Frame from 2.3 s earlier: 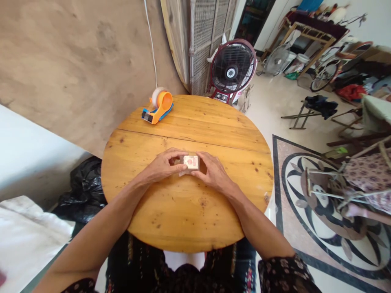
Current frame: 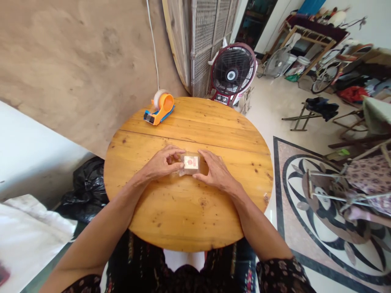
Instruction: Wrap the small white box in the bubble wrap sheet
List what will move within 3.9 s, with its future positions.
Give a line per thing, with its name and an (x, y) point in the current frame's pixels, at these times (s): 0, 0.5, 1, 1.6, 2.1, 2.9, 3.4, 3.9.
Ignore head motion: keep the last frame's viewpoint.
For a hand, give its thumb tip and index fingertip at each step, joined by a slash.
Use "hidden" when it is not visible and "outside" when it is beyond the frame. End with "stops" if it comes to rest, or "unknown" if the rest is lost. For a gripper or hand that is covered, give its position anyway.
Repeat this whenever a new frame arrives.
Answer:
left hand: (183, 164)/(186, 154) (185, 168)/(189, 155) (187, 168)/(190, 156) (188, 169)/(192, 161) (185, 167)/(188, 154) (183, 174)/(190, 154) (182, 160)/(187, 160) (182, 161)/(188, 161)
right hand: (194, 176)/(197, 151) (195, 174)/(196, 152) (194, 177)/(194, 154) (193, 177)/(193, 155) (195, 180)/(196, 154) (196, 177)/(195, 153) (197, 176)/(197, 159) (196, 176)/(196, 161)

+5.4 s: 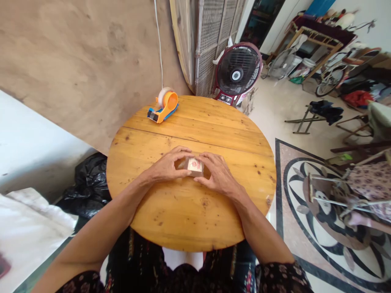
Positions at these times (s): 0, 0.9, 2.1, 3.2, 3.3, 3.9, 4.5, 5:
left hand: (191, 172)/(197, 158) (191, 173)/(198, 156) (192, 174)/(198, 159) (192, 174)/(198, 159) (192, 175)/(198, 160) (185, 164)/(188, 158) (185, 166)/(190, 159) (181, 157)/(182, 155)
right hand: (195, 178)/(194, 158) (196, 177)/(197, 156) (196, 177)/(194, 158) (197, 177)/(198, 160) (197, 177)/(197, 160) (201, 179)/(203, 157) (202, 178)/(201, 158) (217, 162)/(214, 165)

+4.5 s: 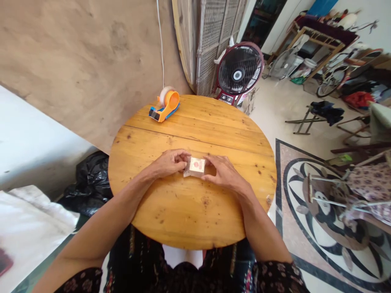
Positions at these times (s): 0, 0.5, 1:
left hand: (186, 165)/(191, 158) (183, 156)/(183, 154) (183, 156)/(183, 155)
right hand: (204, 177)/(203, 157) (218, 161)/(215, 164) (216, 156)/(218, 163)

